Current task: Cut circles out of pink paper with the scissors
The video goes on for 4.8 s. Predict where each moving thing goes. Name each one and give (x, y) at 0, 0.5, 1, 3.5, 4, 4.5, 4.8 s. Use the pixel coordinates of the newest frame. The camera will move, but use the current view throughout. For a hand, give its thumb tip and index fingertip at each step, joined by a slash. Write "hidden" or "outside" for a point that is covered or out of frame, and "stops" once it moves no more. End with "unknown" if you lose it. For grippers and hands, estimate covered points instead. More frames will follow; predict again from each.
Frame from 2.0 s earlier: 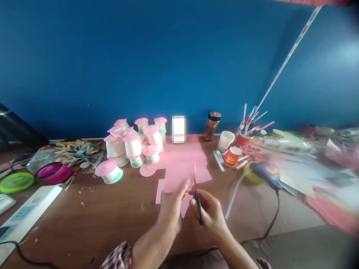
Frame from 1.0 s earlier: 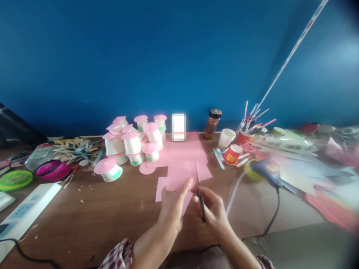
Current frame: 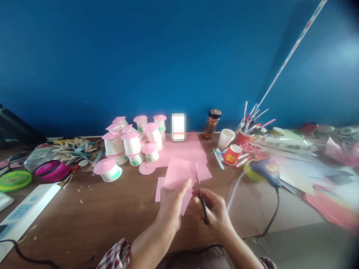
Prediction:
black-handled scissors: (202, 200) (200, 199) (202, 199) (205, 203) (196, 207) (200, 204) (202, 202)
pink paper piece: (181, 175) (182, 177) (182, 178) (171, 178) (173, 175) (180, 179) (183, 179)
left hand: (191, 178)/(189, 182) (194, 177)/(192, 181) (196, 179)/(194, 183) (179, 173)/(178, 181) (180, 174)/(179, 181) (191, 182)/(191, 190) (194, 184)/(194, 193)
right hand: (193, 201)/(192, 194) (191, 202)/(190, 194) (192, 202)/(191, 195) (198, 204)/(197, 199) (190, 213)/(189, 214) (193, 201)/(190, 202) (195, 202)/(194, 201)

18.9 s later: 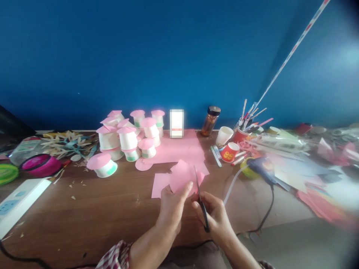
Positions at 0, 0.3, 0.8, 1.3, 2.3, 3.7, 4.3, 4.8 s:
right hand: (191, 207)/(192, 205) (192, 206)/(193, 204) (193, 207)/(194, 206) (191, 207)/(191, 205) (192, 206)/(193, 204) (192, 205)/(195, 205) (193, 206)/(195, 205) (194, 206)/(199, 209)

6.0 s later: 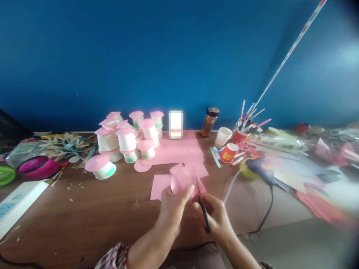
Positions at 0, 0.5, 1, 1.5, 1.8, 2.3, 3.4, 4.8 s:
black-handled scissors: (201, 203) (199, 204) (200, 203) (200, 202) (201, 202) (201, 202) (197, 203) (204, 229)
pink paper piece: (184, 179) (181, 179) (183, 180) (183, 180) (183, 180) (183, 180) (170, 176) (173, 169)
left hand: (194, 184)/(193, 187) (194, 181)/(192, 185) (195, 183)/(195, 185) (194, 183)/(194, 184) (194, 183)/(194, 184) (194, 184)/(194, 186) (178, 179)/(177, 180) (180, 170)/(179, 171)
right hand: (192, 207)/(192, 205) (191, 207)/(189, 204) (190, 207)/(189, 201) (192, 208)/(190, 202) (190, 208)/(190, 201) (191, 207)/(191, 204) (189, 205)/(189, 206) (196, 242)/(198, 233)

